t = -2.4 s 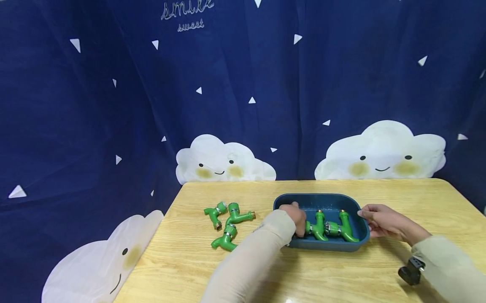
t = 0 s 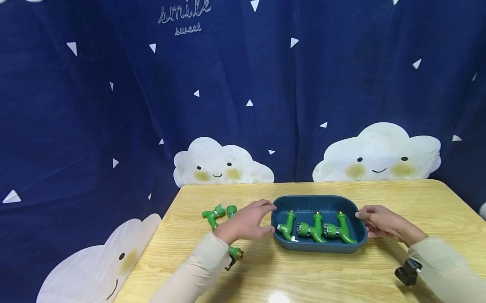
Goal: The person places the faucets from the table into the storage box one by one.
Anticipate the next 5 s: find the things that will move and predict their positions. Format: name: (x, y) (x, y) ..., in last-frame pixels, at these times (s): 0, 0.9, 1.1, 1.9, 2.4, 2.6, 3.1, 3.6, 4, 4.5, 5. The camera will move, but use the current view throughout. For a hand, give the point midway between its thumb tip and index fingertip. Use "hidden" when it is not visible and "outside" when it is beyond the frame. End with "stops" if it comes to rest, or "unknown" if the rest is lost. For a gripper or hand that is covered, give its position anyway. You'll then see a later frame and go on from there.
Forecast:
green faucet with brass thread: (235, 252) (235, 252) (235, 252) (220, 248) (222, 249) (224, 248) (228, 250) (228, 251) (226, 253) (236, 249) (234, 250)
left hand: (278, 217) (244, 228) (237, 233) (232, 241) (234, 242) (235, 242) (235, 241) (229, 242) (239, 248) (239, 254) (242, 254)

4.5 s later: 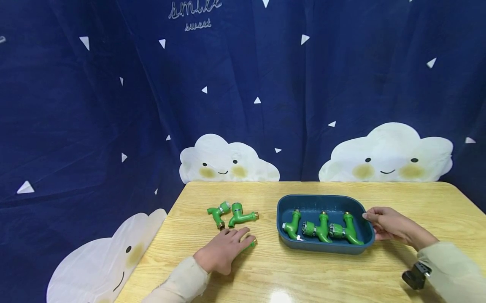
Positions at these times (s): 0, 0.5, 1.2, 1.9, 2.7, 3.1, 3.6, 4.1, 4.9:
green faucet with brass thread: (250, 245) (246, 246) (240, 259) (242, 257) (243, 256) (242, 255) (242, 253) (242, 246) (251, 230)
left hand: (244, 252) (246, 252) (250, 255) (253, 255) (253, 255) (252, 255) (251, 254) (252, 243) (260, 228)

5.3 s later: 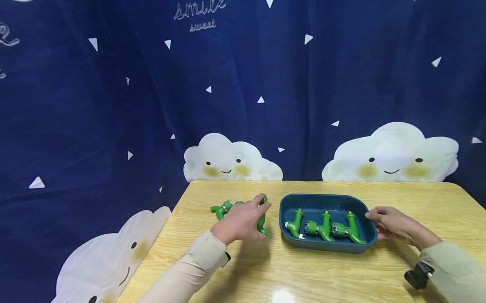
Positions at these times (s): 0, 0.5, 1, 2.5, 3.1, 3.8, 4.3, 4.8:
green faucet with brass thread: (261, 222) (277, 215) (288, 213) (306, 217) (306, 219) hidden hidden hidden
left hand: (271, 221) (287, 215) (299, 213) (315, 220) (315, 221) (315, 223) stops

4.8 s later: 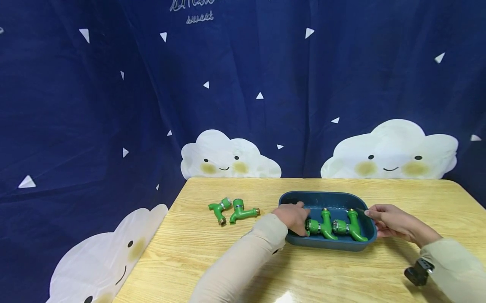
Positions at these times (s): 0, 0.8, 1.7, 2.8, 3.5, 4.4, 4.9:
left hand: (312, 224) (309, 217) (287, 208) (258, 203) (248, 209) (240, 213) (239, 213)

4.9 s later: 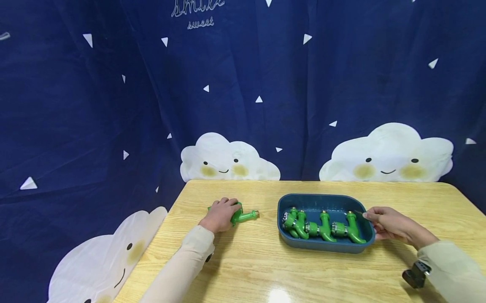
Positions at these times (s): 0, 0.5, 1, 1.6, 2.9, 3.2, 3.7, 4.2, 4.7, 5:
green faucet with brass thread: (241, 215) (243, 219) (243, 223) (247, 227) (251, 227) stops
left hand: (238, 215) (241, 218) (242, 223) (245, 223) (257, 225) stops

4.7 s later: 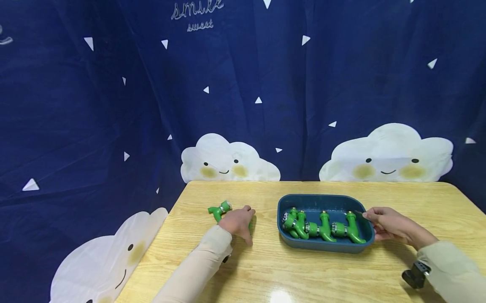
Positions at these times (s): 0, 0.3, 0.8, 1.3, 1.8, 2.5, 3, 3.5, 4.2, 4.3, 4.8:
green faucet with brass thread: (251, 226) (250, 223) (249, 220) (253, 212) (262, 204) (292, 201) hidden hidden hidden hidden hidden
left hand: (256, 228) (256, 225) (256, 220) (260, 213) (271, 204) (300, 201) (314, 210) (323, 217) (327, 229) stops

